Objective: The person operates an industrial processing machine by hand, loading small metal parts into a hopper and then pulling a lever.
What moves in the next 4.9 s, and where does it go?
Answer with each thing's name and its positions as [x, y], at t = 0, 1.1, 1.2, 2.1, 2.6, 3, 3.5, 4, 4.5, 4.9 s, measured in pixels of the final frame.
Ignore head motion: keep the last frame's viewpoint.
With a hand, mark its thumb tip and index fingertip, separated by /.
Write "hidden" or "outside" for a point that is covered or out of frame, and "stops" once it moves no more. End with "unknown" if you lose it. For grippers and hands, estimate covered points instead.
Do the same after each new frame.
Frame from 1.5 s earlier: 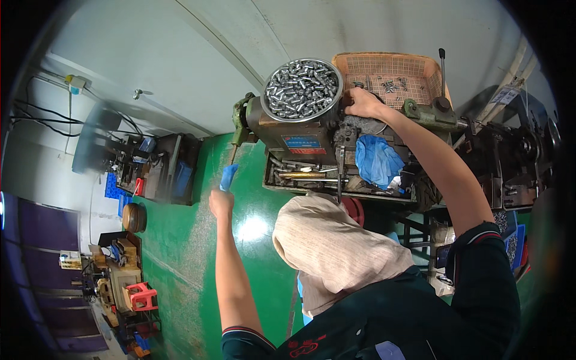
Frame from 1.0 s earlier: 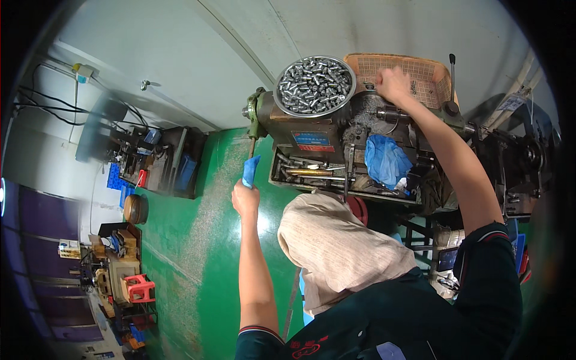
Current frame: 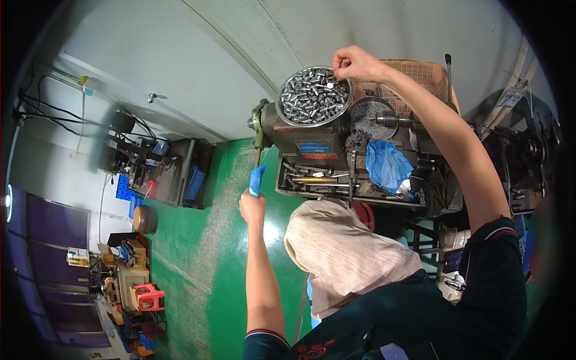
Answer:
lever with blue-wrapped handle: [256, 177] [257, 178] [256, 178] [256, 178] [237, 179] stops
steel lever with black grip: [449, 77] [449, 77] [449, 77] [449, 77] [449, 77] [457, 88] [474, 121] [476, 125] [474, 127] [475, 108]
left hand: [259, 194]/[254, 193] [259, 193]/[254, 192] [259, 193]/[254, 192] [261, 193]/[255, 192] [233, 195]/[232, 192] stops
right hand: [338, 77]/[337, 73] [340, 72]/[343, 71] [352, 71]/[354, 70] [357, 119]/[356, 112] [361, 103]/[361, 100] [451, 77]/[459, 77] [486, 129]/[498, 139] [485, 132]/[497, 142] [483, 133]/[495, 145] [485, 110]/[494, 104]

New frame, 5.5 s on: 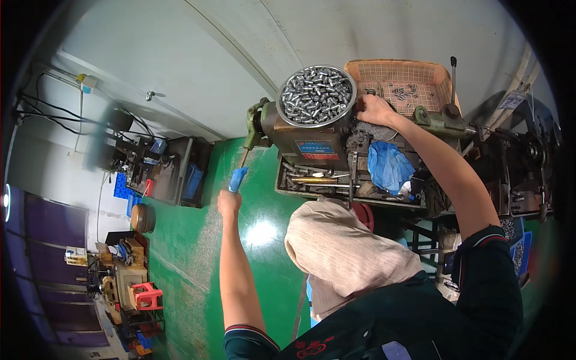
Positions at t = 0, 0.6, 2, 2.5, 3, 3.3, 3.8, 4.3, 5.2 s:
lever with blue-wrapped handle: [238, 177] [255, 179] [255, 177] [256, 178] [255, 177] [238, 177] [239, 173] stops
steel lever with black grip: [454, 80] [454, 80] [454, 80] [454, 80] [454, 80] [454, 80] [453, 82] [479, 125] [476, 130]
left hand: [236, 191]/[232, 194] [258, 194]/[252, 192] [258, 193]/[252, 191] [258, 194]/[253, 192] [255, 193]/[250, 191] [235, 194]/[233, 192] stops
right hand: [359, 115]/[361, 107] [369, 104]/[370, 98] [361, 112]/[363, 104] [359, 120]/[361, 112] [357, 118]/[357, 112] [360, 116]/[358, 110] [443, 73]/[452, 72] [492, 131]/[501, 139] [488, 135]/[498, 145]

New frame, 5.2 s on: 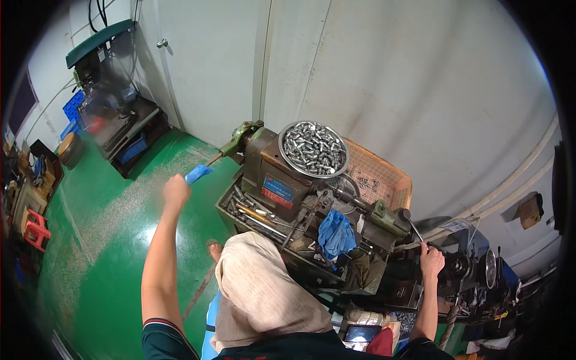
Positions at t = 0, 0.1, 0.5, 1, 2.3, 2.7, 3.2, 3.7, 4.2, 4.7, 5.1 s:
lever with blue-wrapped handle: [198, 172] [198, 172] [197, 172] [197, 172] [217, 185] [217, 186] [217, 185] [217, 185] [215, 187] [216, 185] [196, 173]
steel lever with black grip: [419, 235] [418, 235] [421, 232] [422, 199] stops
small silver metal part: hidden hidden hidden hidden [328, 153] [339, 147] [330, 154] [359, 149] hidden hidden hidden
left hand: [181, 186]/[182, 184] [181, 185]/[182, 184] [181, 185]/[181, 183] [180, 187]/[181, 184] [207, 203]/[205, 196] [209, 201]/[205, 196] [209, 201]/[205, 197] [210, 201]/[205, 197] [210, 202]/[203, 196] [208, 201]/[203, 195] [179, 187]/[180, 185]
right hand: [424, 242]/[429, 252] [424, 243]/[429, 252] [427, 237]/[434, 242] [341, 184]/[343, 182] [328, 155]/[334, 151] [340, 148]/[340, 146] [332, 156]/[333, 149] [360, 151]/[361, 148] [331, 185]/[332, 181] [328, 185]/[329, 177] [335, 180]/[338, 174]

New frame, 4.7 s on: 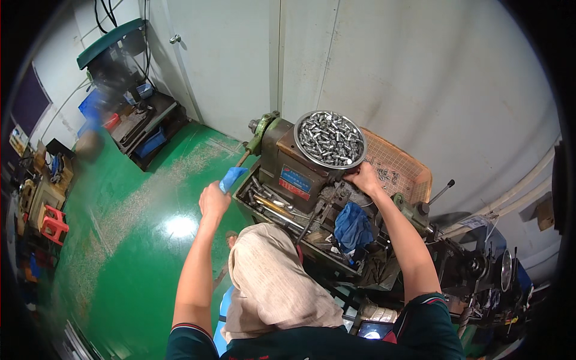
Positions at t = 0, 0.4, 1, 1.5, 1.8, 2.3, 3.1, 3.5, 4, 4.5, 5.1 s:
lever with blue-wrapped handle: [232, 176] [212, 165] [211, 165] [212, 163] [211, 164] [212, 163] [211, 163] [222, 172] [231, 176] stops
steel lever with black grip: [441, 193] [441, 193] [445, 215] [436, 228] [437, 229] [436, 230] [435, 186] stops
small silver metal part: hidden hidden hidden hidden hidden hidden hidden hidden hidden [351, 145] [354, 175]
left hand: [224, 193]/[219, 187] [196, 179]/[197, 177] [196, 179]/[195, 177] [197, 178]/[196, 174] [197, 178]/[196, 174] [198, 177]/[198, 173] [196, 177]/[196, 174] [210, 189]/[208, 185] [222, 192]/[219, 186] stops
right hand: [346, 177]/[347, 168] [353, 172]/[356, 165] [452, 214]/[456, 217] [444, 238]/[450, 249] [443, 239]/[449, 250] [443, 239]/[448, 250] [363, 175]/[365, 172] [349, 175]/[350, 171] [376, 146]/[381, 144] [355, 145]/[358, 143] [354, 176]/[358, 172]

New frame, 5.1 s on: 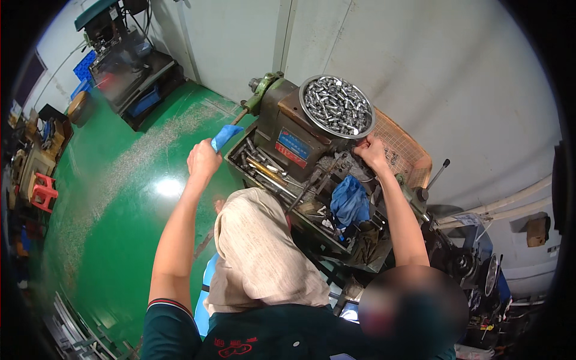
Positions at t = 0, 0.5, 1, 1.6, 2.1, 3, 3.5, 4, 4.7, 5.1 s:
lever with blue-wrapped handle: [225, 135] [224, 136] [209, 124] [205, 122] [206, 122] [207, 122] [204, 123] [207, 126] [225, 135] [225, 135]
steel lever with black grip: [438, 175] [438, 175] [438, 175] [440, 191] [433, 216] [431, 217] [448, 194] [441, 184] stops
left hand: [215, 151]/[212, 146] [215, 153]/[210, 147] [191, 139]/[194, 135] [186, 137]/[188, 133] [187, 137]/[190, 132] [188, 136]/[190, 132] [186, 137]/[187, 133] [190, 140]/[191, 137] [214, 152]/[211, 147] [214, 152]/[210, 147]
right hand: [355, 148]/[358, 146] [347, 150]/[349, 144] [349, 147]/[350, 140] [444, 182]/[448, 186] [438, 228]/[442, 242] [436, 228]/[440, 240] [429, 178]/[437, 174] [356, 149]/[358, 147] [377, 141]/[380, 139] [353, 136]/[362, 134]

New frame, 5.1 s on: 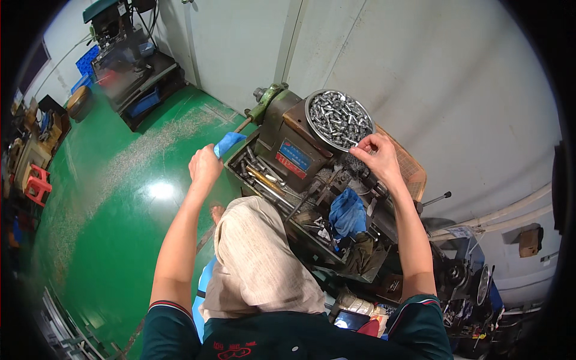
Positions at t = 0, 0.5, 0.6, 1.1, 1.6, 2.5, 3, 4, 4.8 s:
lever with blue-wrapped handle: [229, 142] [229, 142] [228, 142] [227, 142] [227, 143] [227, 142] [223, 139] [215, 132] [209, 127]
steel lever with black grip: [436, 199] [436, 199] [436, 199] [436, 199] [436, 199] [436, 199] [436, 199] [436, 199] [433, 224]
small silver metal part: [354, 148] [351, 141] [350, 140] [356, 139] [345, 145] [373, 147] hidden hidden hidden
right hand: [354, 150]/[363, 149] [351, 144]/[363, 150] [351, 143]/[361, 148] [357, 140]/[361, 141] [349, 148]/[355, 147] [373, 149]/[377, 146] [350, 163]/[353, 160] [347, 161]/[349, 153] [441, 228]/[443, 234]

